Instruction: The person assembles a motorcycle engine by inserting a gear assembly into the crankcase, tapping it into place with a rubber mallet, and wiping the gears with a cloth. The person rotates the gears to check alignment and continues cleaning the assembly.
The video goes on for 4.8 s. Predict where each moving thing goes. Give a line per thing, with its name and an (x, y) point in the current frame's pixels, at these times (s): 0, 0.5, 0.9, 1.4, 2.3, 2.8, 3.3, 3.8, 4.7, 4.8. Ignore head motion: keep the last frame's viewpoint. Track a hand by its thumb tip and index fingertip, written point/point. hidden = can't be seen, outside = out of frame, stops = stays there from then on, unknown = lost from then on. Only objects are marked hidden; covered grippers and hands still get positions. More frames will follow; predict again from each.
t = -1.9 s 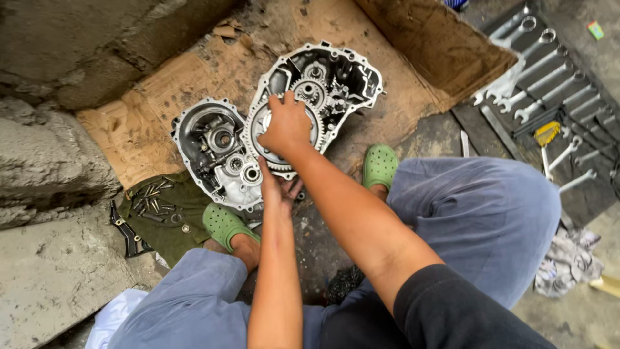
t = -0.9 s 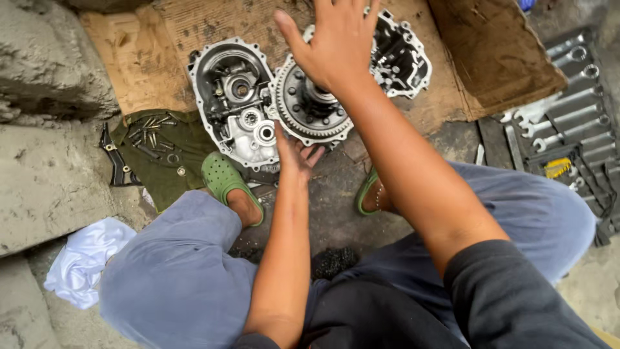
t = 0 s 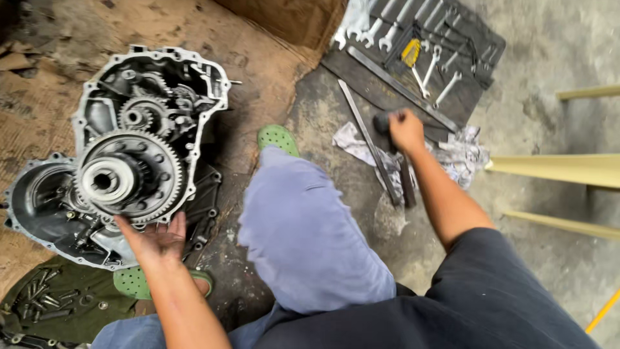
aluminium crankcase half with gears: (147, 128) (148, 130) (129, 137) (123, 152) (105, 172) (100, 182) (111, 169) (125, 153) (138, 143) (140, 146)
black rubber mallet: (392, 141) (379, 133) (360, 121) (305, 88) outside (80, 207) (191, 213) (196, 194) (162, 145) (175, 151)
left hand: (113, 216)/(153, 202) (109, 224)/(153, 199) (108, 224)/(146, 194) (99, 241)/(138, 201) (90, 253)/(126, 204) (88, 255)/(109, 204) (84, 266)/(127, 204) (88, 258)/(145, 204) (93, 254)/(142, 201) (90, 249)/(142, 199)
right hand: (388, 111)/(395, 113) (377, 160)/(381, 148) (419, 146)/(417, 127) (288, 18)/outside (77, 211)/(105, 213) (118, 227)/(143, 229) (215, 222)/(227, 215) (224, 208)/(235, 211) (191, 172)/(208, 176) (197, 179)/(213, 181)

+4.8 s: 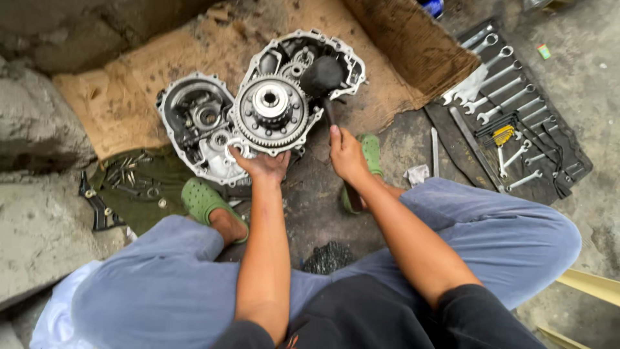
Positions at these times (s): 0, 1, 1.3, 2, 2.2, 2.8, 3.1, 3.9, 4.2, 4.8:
aluminium crankcase half with gears: (296, 89) (296, 83) (294, 86) (292, 84) (294, 86) (289, 87) (285, 88) (271, 89) (278, 90) (290, 87)
black rubber mallet: (327, 100) (285, 77) (290, 44) (327, 114) (331, 123) (335, 141) (307, 147) (225, 101) (269, 53) (304, 54)
left hand: (226, 138)/(265, 130) (230, 143)/(265, 132) (230, 143)/(262, 136) (230, 142)/(265, 134) (229, 144)/(263, 137) (230, 145)/(261, 140) (230, 147)/(262, 141) (222, 151)/(257, 133) (226, 143)/(255, 129) (233, 140)/(261, 134)
right hand: (332, 126)/(333, 138) (298, 91)/(306, 103) (309, 80)/(312, 95) (343, 138)/(346, 149) (348, 140)/(350, 151) (345, 161)/(350, 173) (328, 166)/(339, 178) (243, 115)/(260, 141) (286, 67)/(300, 97) (316, 72)/(323, 96)

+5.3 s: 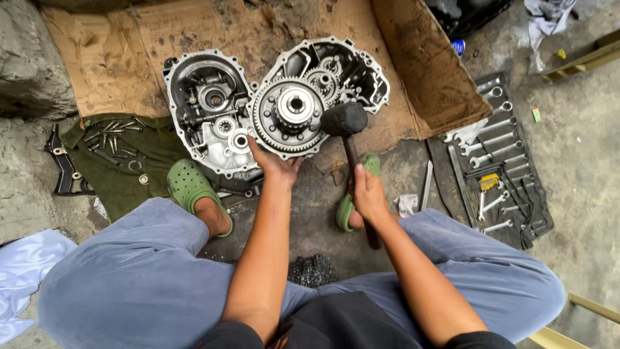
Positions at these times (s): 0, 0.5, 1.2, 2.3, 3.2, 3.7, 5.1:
aluminium crankcase half with gears: (316, 94) (316, 90) (317, 89) (316, 92) (318, 81) (321, 86) (319, 93)
black rubber mallet: (349, 143) (315, 139) (310, 113) (344, 84) (258, 103) (281, 124) (351, 74)
left hand: (245, 134)/(272, 134) (238, 139)/(268, 140) (233, 138)/(267, 131) (239, 137)/(273, 124) (236, 139)/(270, 110) (243, 138)/(278, 122) (255, 134)/(282, 132)
right hand: (359, 169)/(353, 185) (331, 174)/(330, 188) (327, 127)/(326, 155) (367, 116)/(360, 144) (264, 114)/(271, 131) (295, 144)/(299, 162) (357, 108)/(358, 121)

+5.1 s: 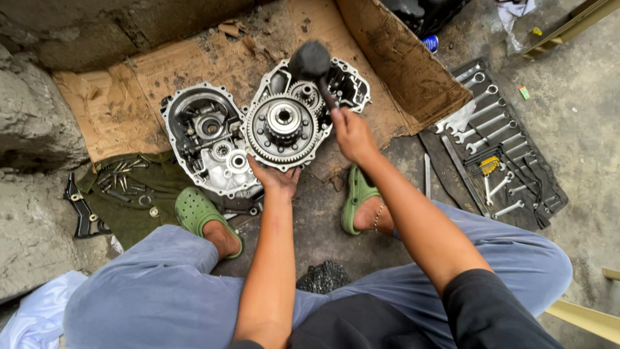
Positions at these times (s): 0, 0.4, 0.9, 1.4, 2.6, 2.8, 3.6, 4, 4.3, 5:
large ring gear assembly with bearing: (281, 129) (281, 129) (281, 129) (281, 129) (278, 140) (279, 139) (274, 138) stops
black rubber mallet: (322, 84) (312, 91) (472, 130) hidden hidden hidden hidden hidden hidden hidden
left hand: (245, 153)/(272, 149) (243, 155)/(275, 147) (253, 154)/(275, 148) (244, 172)/(272, 166) (291, 137)/(272, 123) (292, 140)/(268, 120) (289, 144)/(269, 118) (289, 144)/(269, 119) (291, 151)/(270, 117) (290, 142)/(257, 121)
right hand: (333, 114)/(337, 126) (327, 111)/(335, 117) (485, 153)/(502, 163) (451, 221)/(459, 229) (446, 80)/(438, 85) (427, 90)/(424, 91) (309, 74)/(306, 80) (301, 74)/(314, 89) (300, 87)/(320, 94) (299, 86)/(320, 93)

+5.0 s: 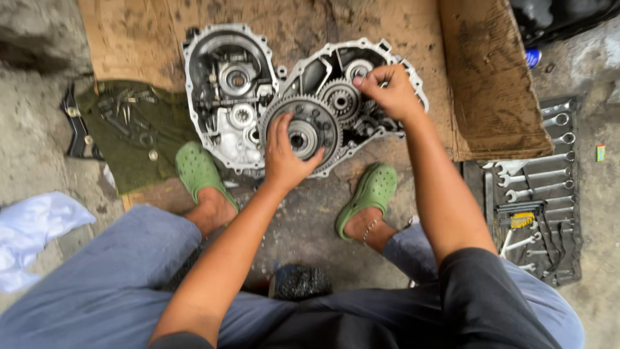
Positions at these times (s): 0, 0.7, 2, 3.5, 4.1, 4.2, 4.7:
left hand: (320, 147)/(290, 112) (322, 148)/(291, 112) (320, 150)/(302, 113) (318, 131)/(290, 114) (319, 133)/(294, 115) (319, 131)/(293, 113) (321, 137)/(297, 114)
right hand: (356, 82)/(378, 98) (360, 72)/(371, 88) (365, 77)/(378, 95) (362, 77)/(372, 94) (374, 55)/(374, 83) (365, 67)/(369, 87) (367, 61)/(371, 83)

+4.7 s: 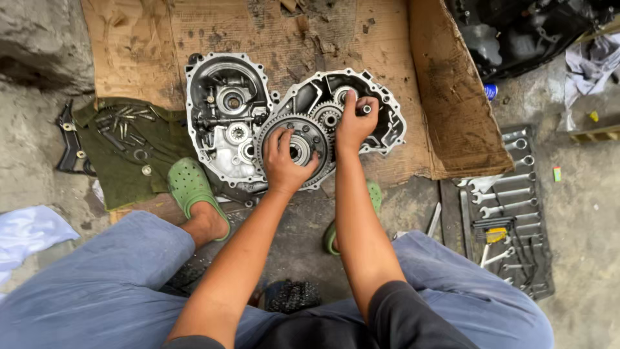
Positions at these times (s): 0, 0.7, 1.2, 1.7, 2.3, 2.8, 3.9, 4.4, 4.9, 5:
black rubber mallet: hidden hidden hidden hidden hidden hidden (419, 273) (397, 261) stops
dirty grey-white rag: hidden hidden hidden hidden hidden hidden outside outside (474, 335) (473, 325)
left hand: (312, 152)/(291, 131) (313, 152)/(293, 129) (313, 154)/(296, 131) (313, 155)/(294, 132) (161, 158)/(144, 125) outside (233, 240)/(223, 239) (262, 234)/(250, 230) (266, 232)/(254, 225) (242, 213)/(227, 201)
right hand: (353, 87)/(357, 107) (354, 81)/(355, 105) (346, 89)/(354, 105) (345, 103)/(355, 115) (350, 95)/(359, 90) (352, 98)/(356, 105) (454, 313)/(455, 320) (420, 318)/(425, 318) (447, 300)/(457, 305) (457, 293)/(463, 296)

